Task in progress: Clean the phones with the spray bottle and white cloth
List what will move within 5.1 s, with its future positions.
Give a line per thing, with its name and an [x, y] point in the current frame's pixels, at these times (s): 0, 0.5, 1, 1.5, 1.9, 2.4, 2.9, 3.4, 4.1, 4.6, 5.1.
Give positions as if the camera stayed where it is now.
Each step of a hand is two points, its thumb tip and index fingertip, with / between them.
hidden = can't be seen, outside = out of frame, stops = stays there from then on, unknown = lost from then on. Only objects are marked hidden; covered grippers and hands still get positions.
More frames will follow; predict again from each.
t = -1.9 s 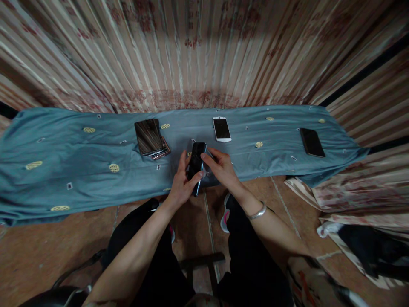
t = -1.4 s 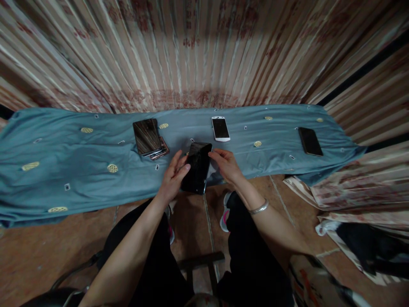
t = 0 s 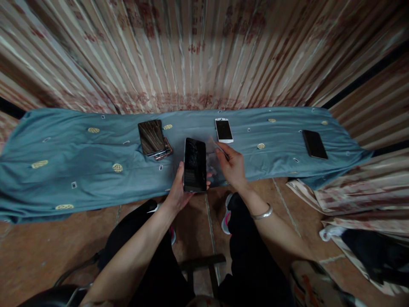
black smartphone with blue edges: [195, 165] [190, 160] [195, 169] [198, 169] [195, 167] [192, 164] [187, 161] [182, 158] [179, 155] stops
small white cloth: [212, 156] [185, 160] [193, 145] [194, 141] [198, 141] [197, 144] [193, 152] [189, 159] [185, 169] [179, 173] [179, 172]
left hand: [182, 160]/[205, 164] [181, 164]/[191, 160] [188, 162]/[199, 159] [189, 163]/[203, 162] [185, 162]/[203, 168] [181, 163]/[197, 158] [175, 157]/[192, 152] [170, 156]/[188, 153] [167, 154]/[187, 152] [169, 153]/[189, 153] [173, 155]/[190, 156]
right hand: [214, 150]/[208, 145] [187, 179]/[175, 163] [190, 164]/[187, 144] [199, 153]/[191, 141] [203, 152]/[196, 142] [202, 154]/[195, 146] [199, 162]/[189, 154] [196, 168]/[185, 162] [195, 178]/[182, 171] [189, 185]/[176, 175] [192, 183]/[177, 172]

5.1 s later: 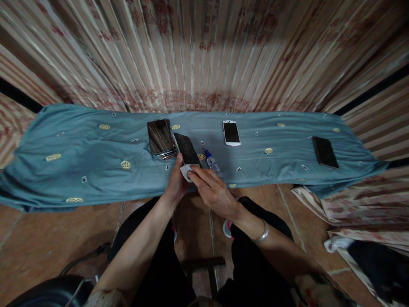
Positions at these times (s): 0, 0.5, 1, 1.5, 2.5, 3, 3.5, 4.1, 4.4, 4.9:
black smartphone with blue edges: [187, 155] [195, 158] [203, 167] [207, 173] [206, 169] [201, 165] [193, 161] [189, 158] stops
small white cloth: [187, 172] [187, 169] [199, 156] [210, 146] [216, 156] [212, 162] [207, 171] [206, 181] [205, 184] [201, 186]
left hand: [180, 155]/[197, 157] [186, 160]/[197, 163] [199, 163]/[206, 163] [205, 168]/[214, 173] [200, 164]/[213, 174] [192, 158]/[205, 161] [183, 155]/[197, 153] [178, 153]/[195, 156] [177, 152]/[196, 156] [185, 152]/[198, 154]
right hand: [199, 184]/[184, 173] [199, 181]/[185, 169] [207, 169]/[196, 156] [215, 158]/[208, 144] [218, 156]/[212, 149] [212, 161]/[206, 155] [207, 168]/[200, 162] [203, 179]/[198, 172] [204, 181]/[199, 174] [201, 181]/[197, 175]

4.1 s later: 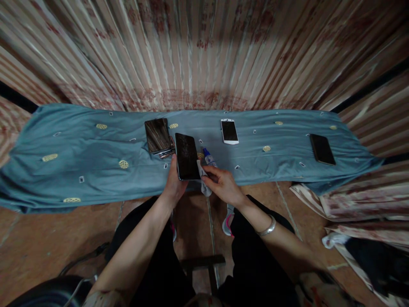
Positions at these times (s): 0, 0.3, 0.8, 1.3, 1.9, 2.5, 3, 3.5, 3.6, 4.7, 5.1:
black smartphone with blue edges: [187, 157] [187, 156] [186, 155] [187, 154] [198, 157] [205, 170] [208, 173] [208, 172] [207, 172] [205, 171] [204, 170]
small white cloth: [204, 179] [204, 183] [199, 185] [200, 186] [204, 180] [209, 152] [215, 143] [216, 143] [215, 143] [209, 143] [204, 145]
left hand: [176, 151]/[193, 155] [175, 151]/[194, 155] [183, 150]/[196, 153] [187, 153]/[194, 153] [201, 163]/[199, 155] [207, 166]/[206, 159] [211, 170]/[215, 167] [205, 167]/[215, 172] [204, 167]/[214, 172] [204, 166]/[208, 175] [201, 165]/[205, 170]
right hand: [202, 178]/[196, 170] [202, 179]/[197, 173] [199, 180]/[195, 174] [198, 180]/[195, 175] [203, 171]/[200, 169] [210, 165]/[201, 155] [218, 155]/[210, 143] [221, 154]/[212, 142] [221, 154]/[212, 142] [215, 156]/[205, 142] [211, 159]/[200, 146]

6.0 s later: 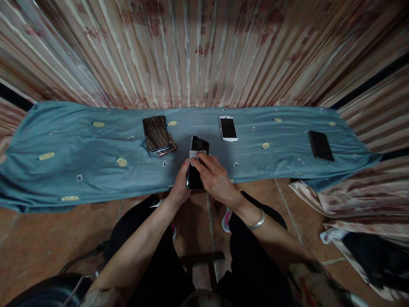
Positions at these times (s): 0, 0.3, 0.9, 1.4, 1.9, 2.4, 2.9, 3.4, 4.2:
black smartphone with blue edges: [197, 163] [195, 160] [190, 156] [192, 156] [198, 161] [203, 167] [202, 166] [200, 165] [195, 162]
small white cloth: [195, 155] [190, 161] [183, 171] [184, 171] [193, 159] [200, 146] [207, 143] [210, 144] [204, 151]
left hand: [189, 159]/[195, 160] [185, 158]/[192, 159] [181, 153]/[196, 157] [182, 152]/[197, 158] [189, 158]/[197, 159] [197, 160]/[204, 163] [200, 159]/[206, 166] [192, 156]/[206, 159] [187, 154]/[199, 157]
right hand: [201, 169]/[189, 160] [198, 175]/[184, 166] [192, 185]/[178, 178] [193, 184]/[180, 178] [199, 172]/[187, 164] [206, 157]/[194, 149] [212, 152]/[201, 144] [214, 153]/[204, 145] [211, 161]/[199, 154]

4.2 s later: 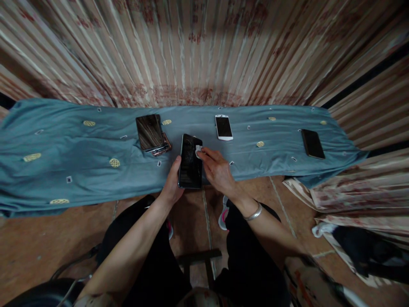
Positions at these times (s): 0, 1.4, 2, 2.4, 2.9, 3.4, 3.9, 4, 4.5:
black smartphone with blue edges: [190, 162] [182, 154] [185, 154] [188, 158] [194, 163] [197, 166] [200, 170] stops
small white cloth: [199, 151] [185, 172] [182, 169] [185, 162] [193, 154] [194, 151] [199, 142] [200, 141] [205, 140]
left hand: [181, 154]/[194, 156] [171, 148]/[182, 150] [174, 150]/[187, 152] [178, 153]/[188, 156] [186, 157]/[194, 160] [192, 158]/[198, 161] [198, 162]/[204, 170] stops
right hand: [206, 161]/[194, 154] [193, 184]/[179, 178] [191, 179]/[177, 174] [194, 174]/[180, 166] [201, 164]/[186, 157] [201, 162]/[187, 154] [207, 153]/[194, 145] [209, 151]/[196, 142] [212, 150]/[201, 140]

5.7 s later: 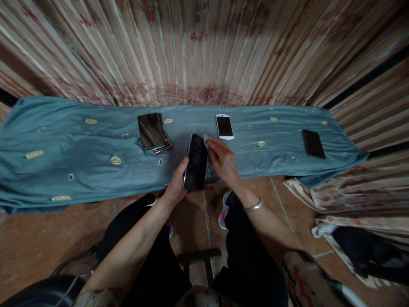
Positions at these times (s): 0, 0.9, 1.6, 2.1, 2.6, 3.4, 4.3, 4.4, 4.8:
black smartphone with blue edges: [196, 163] [184, 154] [179, 150] [181, 151] [185, 153] [197, 164] stops
small white cloth: [206, 141] [191, 158] [185, 169] [177, 172] [179, 165] [195, 149] [202, 141] [203, 141] [206, 140]
left hand: [189, 155]/[200, 160] [173, 150]/[184, 150] [166, 146]/[181, 149] [168, 147]/[186, 151] [172, 147]/[188, 154] [192, 155]/[201, 157] [196, 156]/[205, 160] [196, 156]/[206, 161] [193, 154]/[203, 159]
right hand: [211, 149]/[203, 142] [200, 168]/[188, 161] [193, 180]/[180, 173] [189, 184]/[173, 177] [190, 175]/[175, 169] [202, 159]/[190, 151] [207, 151]/[198, 142] [208, 150]/[199, 142] [211, 149]/[202, 142]

